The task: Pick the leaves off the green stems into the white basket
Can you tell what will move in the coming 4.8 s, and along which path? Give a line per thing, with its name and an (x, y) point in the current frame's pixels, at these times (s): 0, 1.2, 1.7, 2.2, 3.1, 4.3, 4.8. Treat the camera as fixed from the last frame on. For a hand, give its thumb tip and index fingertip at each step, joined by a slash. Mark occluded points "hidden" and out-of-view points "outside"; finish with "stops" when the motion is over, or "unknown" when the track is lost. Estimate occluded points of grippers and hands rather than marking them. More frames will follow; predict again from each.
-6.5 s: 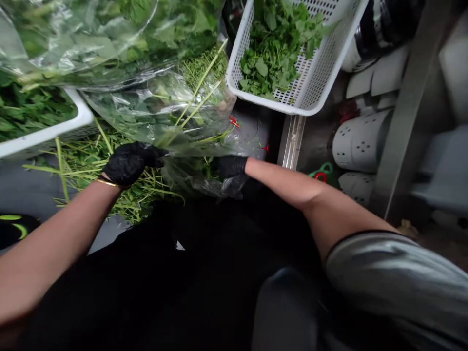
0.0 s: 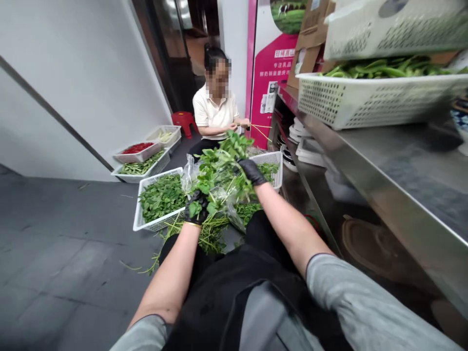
bunch of leafy green stems: (216, 174) (153, 214) (158, 214) (166, 209) (156, 218) (151, 215) (146, 221)

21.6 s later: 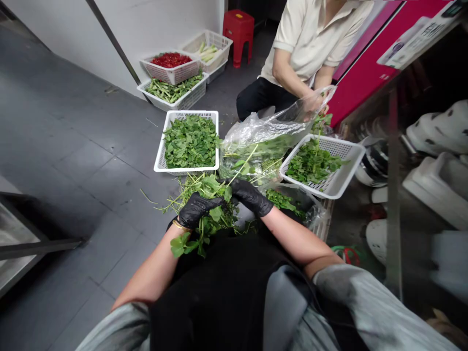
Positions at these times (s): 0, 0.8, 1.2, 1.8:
bunch of leafy green stems: (208, 208) (189, 203) (196, 210) (218, 227)
left hand: (223, 202)/(222, 197) (197, 190)/(198, 193) (203, 200)/(203, 186) (219, 207)/(218, 207)
right hand: (226, 185)/(227, 192) (209, 168)/(213, 171) (205, 204)/(217, 203) (262, 179)/(264, 182)

